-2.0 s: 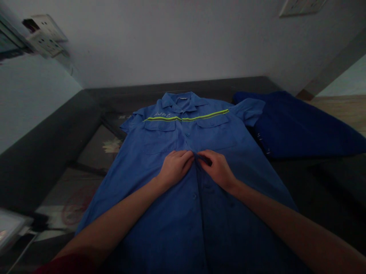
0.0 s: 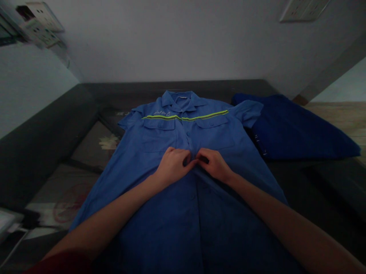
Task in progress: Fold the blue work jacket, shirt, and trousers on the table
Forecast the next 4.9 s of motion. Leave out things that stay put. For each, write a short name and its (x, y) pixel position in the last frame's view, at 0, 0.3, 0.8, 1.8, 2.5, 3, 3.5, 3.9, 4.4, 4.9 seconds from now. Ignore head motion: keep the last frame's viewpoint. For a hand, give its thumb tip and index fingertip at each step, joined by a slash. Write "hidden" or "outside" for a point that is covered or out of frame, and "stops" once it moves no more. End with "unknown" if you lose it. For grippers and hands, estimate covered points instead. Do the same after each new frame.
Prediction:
left hand: (196, 160)/(188, 164) (191, 160)/(185, 165) (190, 160)/(184, 165) (191, 162)/(185, 163) (189, 159)/(187, 160) (188, 158)/(187, 160) (181, 157)/(182, 148) (184, 178)/(188, 174) (189, 203)/(188, 196) (190, 202)/(188, 198)
right hand: (196, 160)/(197, 163) (194, 160)/(198, 164) (193, 159)/(198, 162) (194, 158)/(197, 161) (194, 157)/(197, 159) (195, 156)/(197, 158) (205, 164)/(200, 149) (217, 179)/(210, 172) (200, 202)/(204, 193) (206, 194)/(204, 191)

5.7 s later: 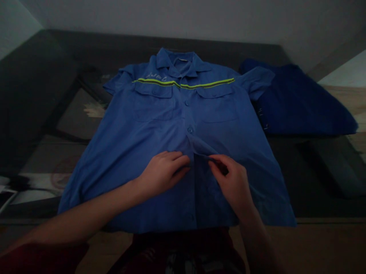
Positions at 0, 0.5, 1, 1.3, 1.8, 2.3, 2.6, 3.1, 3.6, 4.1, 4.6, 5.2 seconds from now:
left hand: (188, 169)/(186, 168) (195, 164)/(193, 164) (195, 165)/(192, 166) (195, 166)/(191, 166) (195, 165)/(194, 163) (196, 166)/(192, 168) (194, 166)/(191, 168) (195, 166)/(191, 169) (194, 165)/(190, 168) (193, 167)/(192, 168) (190, 165)/(191, 169) (187, 166)/(191, 172)
right hand: (212, 162)/(207, 160) (207, 165)/(203, 163) (206, 164)/(200, 160) (206, 164)/(203, 164) (205, 166)/(197, 162) (205, 165)/(194, 161) (205, 165)/(197, 161) (204, 165)/(197, 163) (204, 165)/(194, 165) (203, 166)/(197, 166) (200, 167)/(193, 168) (197, 168)/(193, 169)

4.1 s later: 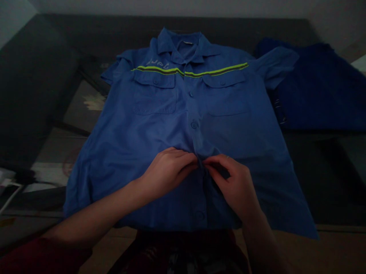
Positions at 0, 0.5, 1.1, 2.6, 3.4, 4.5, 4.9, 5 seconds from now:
left hand: (196, 166)/(195, 167) (193, 164)/(194, 168) (189, 165)/(194, 171) (196, 165)/(186, 176) (191, 167)/(183, 175) (196, 161)/(184, 171) (192, 154)/(183, 166) (197, 160)/(185, 171)
right hand: (208, 166)/(200, 165) (204, 167)/(197, 167) (200, 166)/(197, 168) (205, 165)/(201, 171) (204, 166)/(197, 169) (202, 168)/(197, 175) (208, 165)/(203, 171) (207, 165)/(203, 171)

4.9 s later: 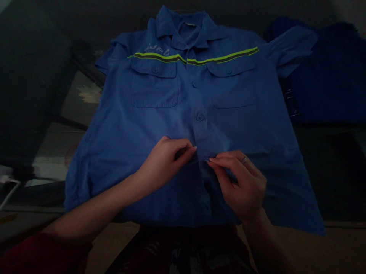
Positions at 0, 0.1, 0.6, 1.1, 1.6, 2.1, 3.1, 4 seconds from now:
blue work shirt with yellow stripe: (196, 119) (196, 119) (197, 117) (195, 120) (196, 120) (197, 118) (200, 127) (198, 125)
left hand: (197, 150)/(187, 162) (202, 155)/(188, 167) (201, 163)/(192, 171) (198, 162)/(195, 166) (200, 167)/(195, 171) (198, 165)/(193, 170) (201, 181)/(195, 182) (199, 211)/(197, 211)
right hand: (214, 161)/(209, 168) (214, 161)/(209, 167) (214, 162)/(209, 168) (212, 160)/(209, 165) (205, 160)/(205, 164) (206, 158)/(209, 166) (229, 207)/(224, 206) (250, 209)/(244, 208)

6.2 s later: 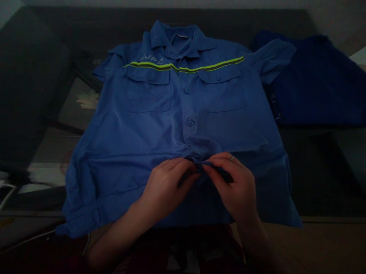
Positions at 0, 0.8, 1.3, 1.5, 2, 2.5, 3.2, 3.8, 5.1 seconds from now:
left hand: (196, 172)/(194, 172) (194, 170)/(193, 174) (195, 170)/(197, 172) (193, 169)/(196, 171) (196, 172)/(196, 172) (193, 171)/(194, 173) (188, 171)/(196, 174) (193, 172)/(197, 171) (195, 175)/(189, 189)
right hand: (207, 164)/(204, 168) (211, 168)/(198, 171) (209, 173)/(207, 170) (201, 180)/(204, 169) (210, 169)/(205, 169) (205, 175)/(200, 167) (200, 174)/(199, 171) (201, 171)/(197, 176) (196, 179)/(199, 182)

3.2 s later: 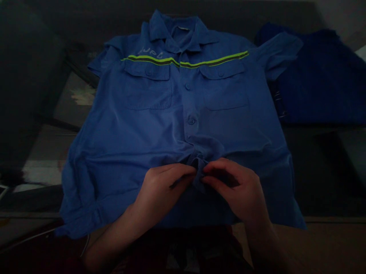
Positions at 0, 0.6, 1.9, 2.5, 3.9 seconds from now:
blue work shirt with yellow stripe: (189, 122) (189, 122) (188, 123) (189, 122) (191, 130)
left hand: (190, 172)/(198, 175) (195, 173)/(199, 172) (197, 176)/(191, 191) (199, 178)/(195, 181) (179, 194)/(184, 191)
right hand: (203, 175)/(202, 173) (204, 172)/(199, 177) (199, 181)/(202, 184) (205, 171)/(207, 182) (234, 179)/(229, 168)

